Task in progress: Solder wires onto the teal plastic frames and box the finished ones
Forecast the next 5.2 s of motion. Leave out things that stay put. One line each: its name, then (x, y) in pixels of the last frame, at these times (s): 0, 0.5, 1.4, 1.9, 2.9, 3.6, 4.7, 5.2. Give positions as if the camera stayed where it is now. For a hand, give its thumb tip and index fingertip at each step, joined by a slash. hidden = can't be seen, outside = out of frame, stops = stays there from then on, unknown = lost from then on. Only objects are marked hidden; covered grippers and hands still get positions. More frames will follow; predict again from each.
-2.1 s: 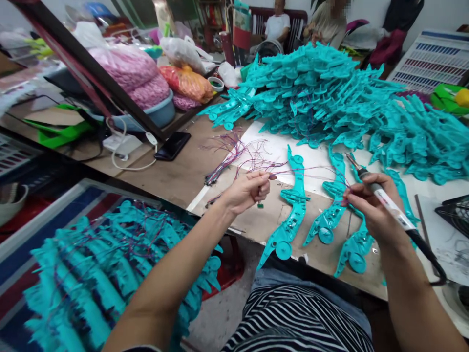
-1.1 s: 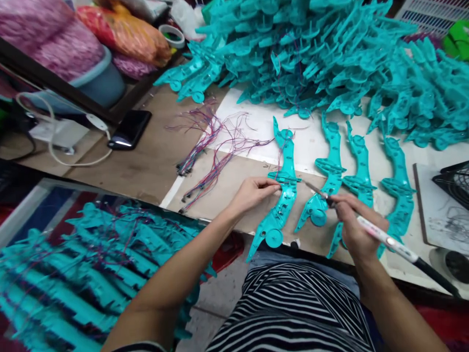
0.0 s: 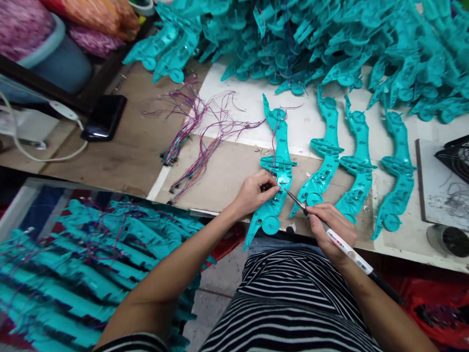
white-handled soldering iron: (339, 241) (338, 241) (334, 213) (312, 207) (331, 255) stops
red and blue wire with connector: (274, 150) (274, 150) (274, 148) (273, 148) (273, 158) stops
left hand: (278, 187)/(276, 190) (279, 188)/(277, 190) (278, 188)/(277, 190) (279, 190)/(280, 179) (270, 200)/(267, 204) stops
right hand: (310, 215)/(302, 213) (310, 215)/(301, 212) (307, 193)/(307, 180) (290, 188)/(284, 176) (300, 228)/(292, 226) stops

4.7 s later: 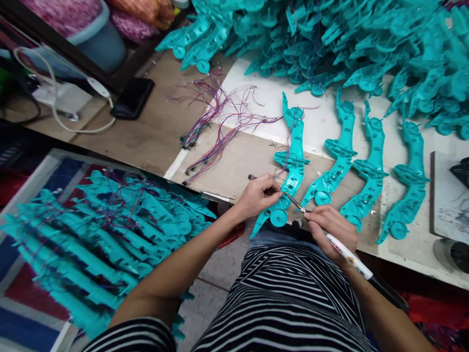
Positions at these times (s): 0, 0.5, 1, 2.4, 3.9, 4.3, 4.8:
white-handled soldering iron: (339, 246) (340, 249) (355, 238) (351, 206) stops
red and blue wire with connector: (287, 155) (288, 155) (288, 155) (282, 146) stops
red and blue wire with connector: hidden hidden hidden (215, 147) (190, 106) outside hidden
left hand: (280, 193)/(278, 196) (280, 193)/(278, 196) (280, 193)/(279, 196) (191, 164)/(195, 161) (147, 63)/(140, 75) unknown
right hand: (311, 221)/(302, 218) (310, 222)/(302, 219) (329, 215)/(326, 200) (330, 192)/(340, 169) (330, 190)/(336, 171) (331, 190)/(335, 172) (335, 190)/(336, 174)

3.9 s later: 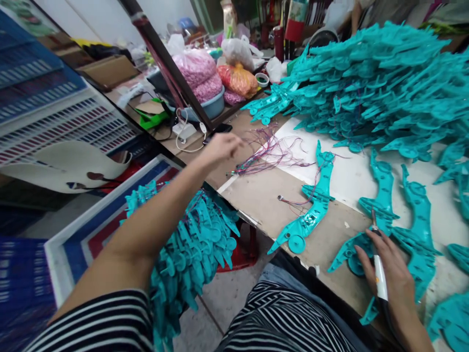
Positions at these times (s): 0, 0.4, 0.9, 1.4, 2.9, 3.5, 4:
white-handled soldering iron: (380, 274) (379, 274) (381, 272) outside outside (452, 327) (461, 331)
red and blue wire with connector: (253, 152) (212, 67) outside (433, 171) (370, 193) stops
left hand: (239, 128)/(234, 134) (185, 3)/(206, 13) outside (425, 146)/(408, 156) (374, 231)/(372, 232) stops
right hand: (357, 245)/(365, 227) (359, 246)/(364, 228) (363, 246)/(365, 230) (468, 240)/outside (427, 276)/(418, 267) (413, 275)/(405, 265) (419, 278)/(409, 266)

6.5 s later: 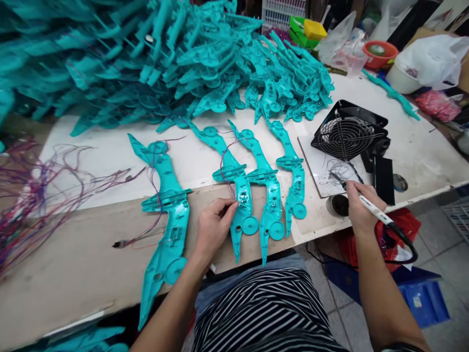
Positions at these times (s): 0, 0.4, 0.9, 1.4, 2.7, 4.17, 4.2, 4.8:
white-handled soldering iron: (370, 206) (367, 194) (371, 192) (303, 236) (301, 228) (272, 197) (270, 197) (265, 203)
teal plastic frame: (230, 173) (230, 173) (230, 173) (230, 173) (230, 173) (150, 192) (147, 194) (152, 197)
red and blue wire with connector: (222, 165) (223, 165) (221, 165) (225, 167) (225, 167) (146, 179) (144, 180) (152, 196)
left hand: (236, 204)/(238, 204) (238, 203)/(240, 204) (233, 200)/(235, 199) (237, 203)/(239, 204) (238, 203)/(240, 205) (171, 234)/(164, 212) (166, 235)/(159, 213) outside
right hand: (349, 182)/(343, 182) (345, 175)/(341, 175) (350, 174)/(348, 173) (275, 218)/(267, 216) (277, 213)/(269, 205) (258, 191)/(256, 174) (257, 191)/(255, 174) (249, 202)/(251, 178)

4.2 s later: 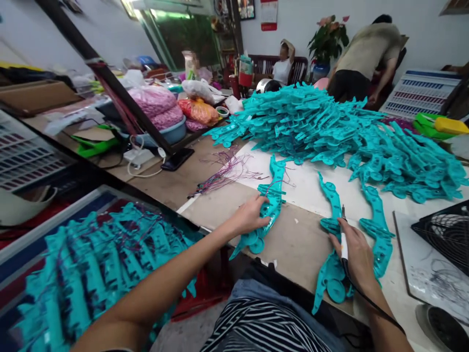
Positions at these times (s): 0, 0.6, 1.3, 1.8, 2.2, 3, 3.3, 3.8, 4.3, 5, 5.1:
white-handled soldering iron: (344, 244) (338, 246) (338, 246) (338, 246) (334, 247) (387, 242) (385, 239) (371, 248) (339, 206) (344, 261) (346, 263)
red and blue wire with connector: (270, 183) (265, 192) stops
red and blue wire with connector: hidden (221, 173) (221, 170) (217, 146) (239, 147) (308, 152) (331, 201) (315, 217) (319, 210) (323, 208) (322, 208)
left hand: (268, 218)/(270, 204) (206, 190)/(208, 189) (211, 181)/(213, 183) (207, 114)/(205, 118) unknown
right hand: (334, 231)/(337, 218) (327, 235)/(332, 218) (325, 232)/(333, 217) (325, 230)/(333, 218) (323, 231)/(327, 219) (356, 213)/(370, 198) (340, 216)/(350, 200) (328, 231)/(330, 217) (324, 199)/(321, 195) (324, 240)/(325, 231) (327, 242)/(327, 233)

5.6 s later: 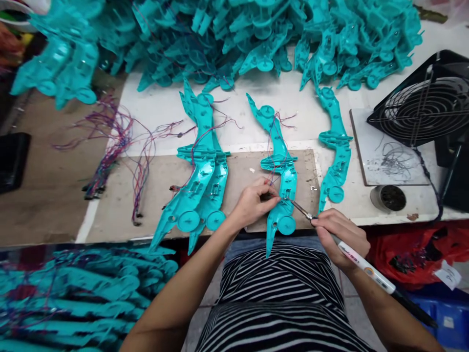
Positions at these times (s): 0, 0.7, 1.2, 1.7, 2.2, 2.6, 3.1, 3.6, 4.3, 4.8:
white-handled soldering iron: (353, 257) (349, 262) (352, 257) (301, 214) (313, 212) (352, 246) (349, 248) (357, 249) (346, 193) (345, 183)
teal plastic frame: (279, 163) (279, 163) (279, 163) (279, 163) (279, 163) (279, 163) (279, 163) (279, 163) (282, 164) (254, 172)
red and blue wire with connector: (270, 150) (271, 150) (271, 150) (271, 151) (270, 150) (270, 145) (270, 145) (270, 146) (271, 144) (252, 142)
left hand: (280, 198)/(278, 201) (280, 198)/(278, 201) (280, 198)/(277, 201) (277, 198)/(279, 199) (282, 190)/(280, 193) (285, 190)/(283, 192) (284, 190)/(283, 192) (284, 190)/(283, 192) (289, 193)/(285, 183) (266, 219)/(265, 189)
right hand: (317, 227)/(308, 225) (312, 230)/(301, 228) (317, 227)/(310, 219) (278, 193)/(273, 182) (293, 191)/(288, 179) (320, 215)/(311, 210) (318, 217)/(308, 214) (324, 216)/(314, 212) (330, 175)/(335, 160) (325, 171)/(334, 153)

